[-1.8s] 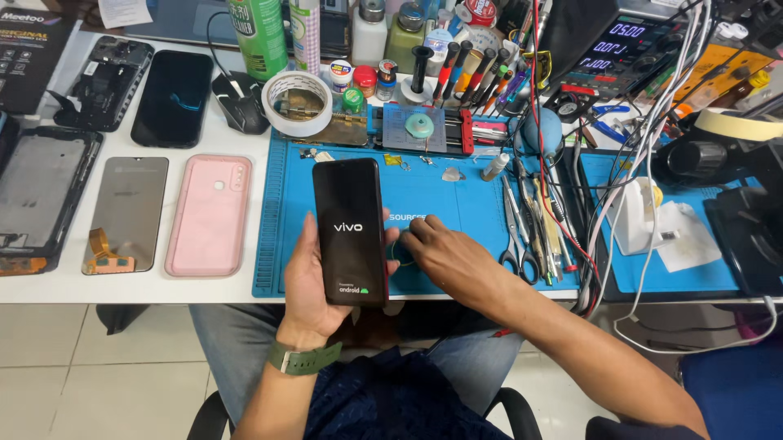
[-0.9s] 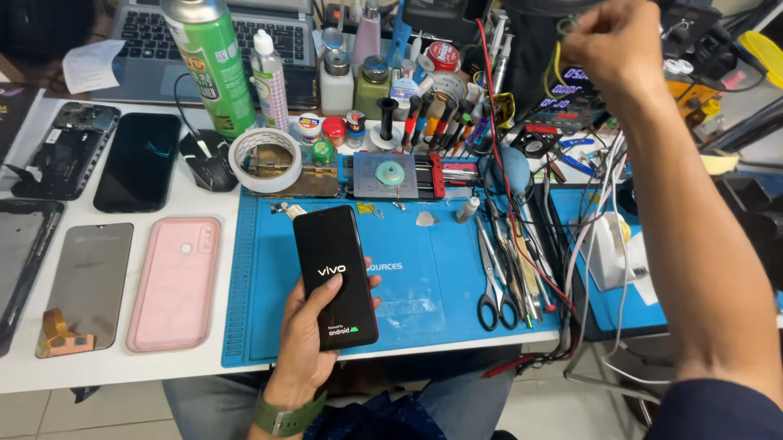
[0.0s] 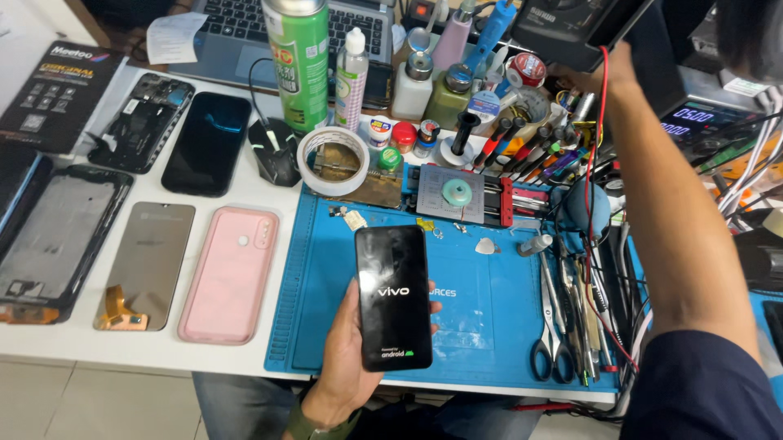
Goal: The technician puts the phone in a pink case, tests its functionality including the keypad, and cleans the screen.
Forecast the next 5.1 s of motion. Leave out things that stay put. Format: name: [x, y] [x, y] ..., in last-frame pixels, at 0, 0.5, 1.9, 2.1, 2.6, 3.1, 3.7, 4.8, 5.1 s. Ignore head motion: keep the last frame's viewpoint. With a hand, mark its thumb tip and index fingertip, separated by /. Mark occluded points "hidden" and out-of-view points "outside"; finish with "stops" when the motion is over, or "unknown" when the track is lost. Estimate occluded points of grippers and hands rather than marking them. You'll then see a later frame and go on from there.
red and black Vivo smartphone: [394, 297] [402, 312] [402, 320] stops
clear squeeze bottle with pink checked label: [350, 86] [350, 86] hidden [501, 361] [446, 436] [456, 314] [462, 355] [365, 79] [343, 84]
small white bottle cap: [355, 39] [355, 39] hidden [536, 270] [395, 438] [316, 376] [373, 366] [382, 19] [347, 34]
left hand: [357, 289]/[413, 271] [361, 303]/[438, 295] [389, 363]/[346, 287] [376, 412]/[363, 359] outside/[393, 438] [306, 389]/[327, 374] [365, 375]/[381, 358] [336, 348]/[324, 308] [337, 349]/[326, 308]
right hand: [546, 70]/[553, 46] [639, 181]/[643, 203] unknown

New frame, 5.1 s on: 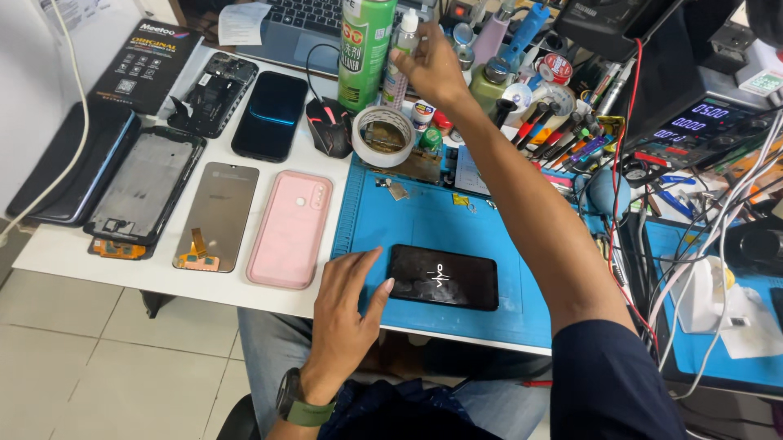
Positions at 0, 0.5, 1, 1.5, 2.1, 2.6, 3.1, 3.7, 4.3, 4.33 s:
clear squeeze bottle with pink checked label: [399, 66] [408, 84] [408, 84] [408, 84] [408, 84] [408, 84] [408, 84] [408, 84] hidden hidden
small white bottle cap: [410, 21] [424, 32] [424, 32] [424, 32] hidden hidden hidden hidden hidden hidden
white tape roll: [382, 134] [383, 136] [522, 151] outside hidden hidden outside hidden hidden hidden
left hand: [391, 290]/[382, 256] [399, 293]/[391, 261] [398, 297]/[389, 272] [399, 299]/[391, 273] [393, 294]/[383, 268] [394, 298]/[382, 272] [384, 291]/[367, 269] [399, 288]/[385, 271] stops
right hand: [384, 52]/[411, 24] [415, 145]/[406, 125] [554, 227]/[557, 202] outside outside [587, 340]/[565, 314] [568, 331]/[548, 322] [605, 323]/[582, 296] [548, 326]/[562, 298] [551, 323]/[562, 296]

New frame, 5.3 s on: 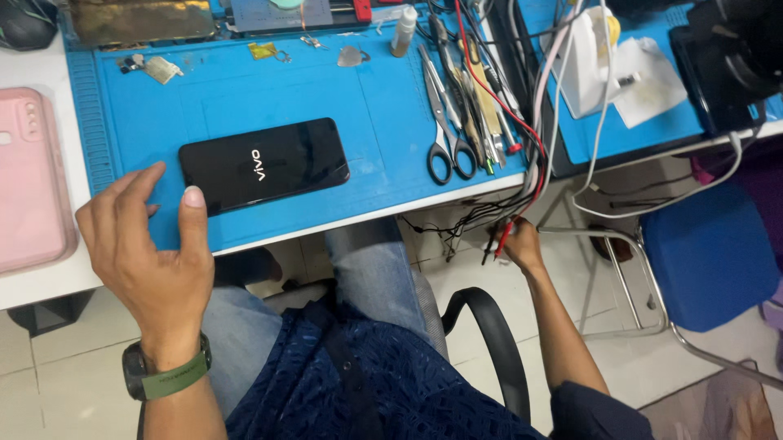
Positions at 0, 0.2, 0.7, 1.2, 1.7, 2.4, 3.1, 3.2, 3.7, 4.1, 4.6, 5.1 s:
red and black Vivo smartphone: [264, 165] [264, 165] [264, 165] [264, 165] [264, 165] [264, 165] [264, 165] [264, 165] [264, 165] [263, 173] [245, 164] [269, 167]
crumpled white tissue: hidden [543, 294] [372, 296] [305, 283] [330, 296] [396, 249] [373, 264] [335, 255] [301, 215] [288, 125] [264, 143] [210, 119]
left hand: [192, 198]/[165, 178] [193, 231]/[189, 214] [374, 316]/[380, 288] [305, 290]/[302, 276] [289, 294]/[321, 273] [284, 244]/[277, 237] [184, 217]/[167, 218] [245, 238]/[227, 230] [228, 288]/[217, 240] [231, 237]/[186, 126] [275, 227]/[153, 133] [213, 153]/[253, 142]
right hand: [494, 240]/[498, 241] [570, 278]/[572, 274] [375, 330]/[355, 299] [296, 338]/[284, 292] [338, 296]/[321, 280] [404, 231]/[390, 224] [381, 247]/[369, 231] [326, 278]/[329, 223] [315, 223]/[304, 218] [299, 159]/[278, 118] [291, 171]/[266, 145] [232, 154]/[199, 130]

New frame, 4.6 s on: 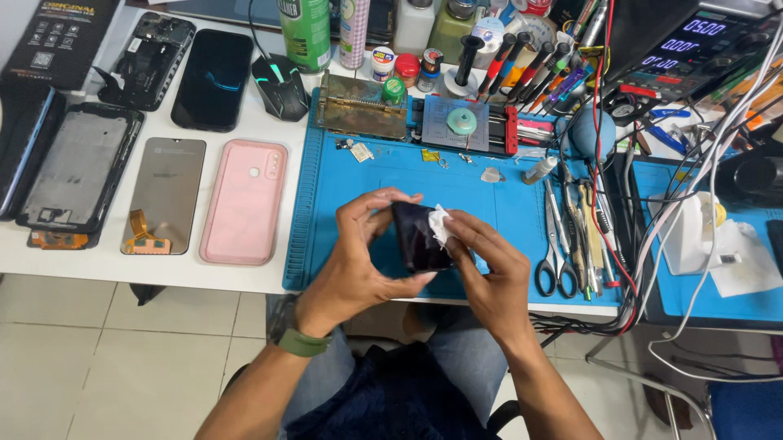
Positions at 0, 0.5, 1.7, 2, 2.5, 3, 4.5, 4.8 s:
red and black Vivo smartphone: [418, 235] [415, 235] [435, 282] [431, 294] [429, 293] [427, 286] [427, 289] [421, 280]
crumpled white tissue: [439, 225] [429, 207] [449, 259] [461, 234] [440, 224] [428, 218] [397, 250] [387, 224]
left hand: [437, 288]/[390, 205] [392, 219]/[420, 218] [397, 257]/[444, 267] [377, 258]/[432, 286] [364, 260]/[433, 257] [360, 258]/[420, 259] [341, 258]/[429, 243] [333, 265]/[420, 214]
right hand: [449, 248]/[443, 227] [428, 230]/[424, 213] [455, 318]/[435, 295] [455, 312]/[436, 289] [446, 313]/[412, 279] [447, 310]/[406, 280] [432, 308]/[395, 287] [401, 281]/[377, 253]

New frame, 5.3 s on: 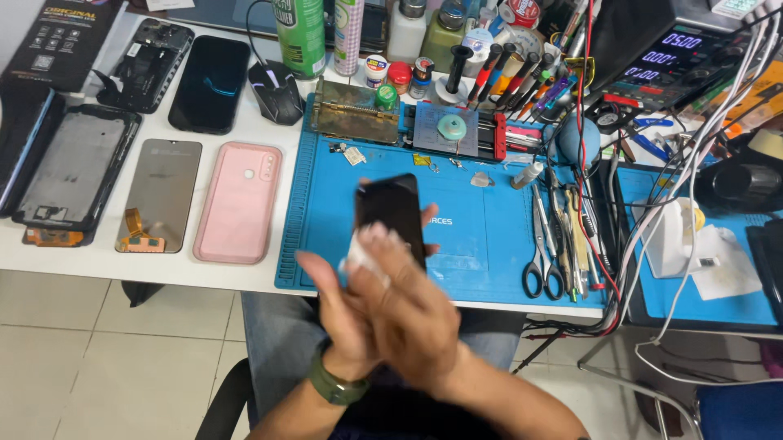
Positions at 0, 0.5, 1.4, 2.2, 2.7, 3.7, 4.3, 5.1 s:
red and black Vivo smartphone: [394, 251] [380, 271] [362, 223] [395, 257] [375, 250] [390, 282] [405, 285] [354, 226]
crumpled white tissue: [361, 255] [398, 200] [349, 305] [366, 207] [357, 237] [404, 246] [410, 227] [354, 308]
left hand: [306, 267]/[373, 208] [354, 270]/[370, 225] [332, 216]/[371, 189] [333, 264]/[392, 210] [299, 279]/[347, 205] [320, 274]/[403, 237] [325, 262]/[412, 242] [267, 253]/[347, 183]
right hand: [378, 307]/[354, 273] [404, 246]/[383, 224] [364, 337]/[340, 322] [379, 254]/[354, 231] [365, 281]/[346, 257] [416, 278]/[390, 267] [425, 265]/[395, 249] [365, 340]/[346, 320]

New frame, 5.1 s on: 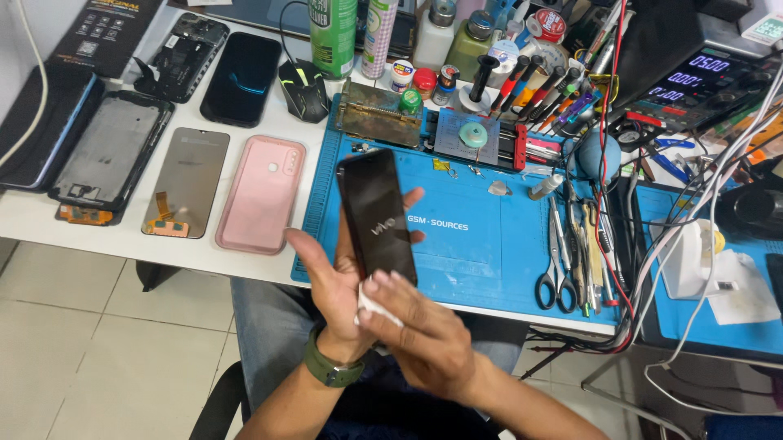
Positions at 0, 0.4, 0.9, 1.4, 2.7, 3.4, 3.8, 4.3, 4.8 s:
red and black Vivo smartphone: [378, 225] [432, 289] [369, 237] [423, 258] [395, 255] [396, 268] [412, 268] [422, 276] [373, 232]
crumpled white tissue: [373, 306] [415, 214] [411, 320] [381, 321] [403, 270] [406, 274] [383, 262] [388, 246] [409, 303]
left hand: [293, 245]/[373, 183] [385, 303]/[426, 237] [347, 233]/[378, 204] [386, 253]/[449, 249] [370, 264]/[413, 227] [370, 279]/[405, 245] [350, 251]/[438, 238] [378, 275]/[444, 246] [360, 240]/[387, 191]
right hand: [383, 337]/[366, 316] [425, 256]/[407, 236] [417, 349]/[407, 333] [399, 346]/[375, 330] [423, 295]/[396, 280] [422, 298]/[400, 282] [407, 291]/[378, 271] [404, 275]/[381, 257] [417, 326]/[404, 307]

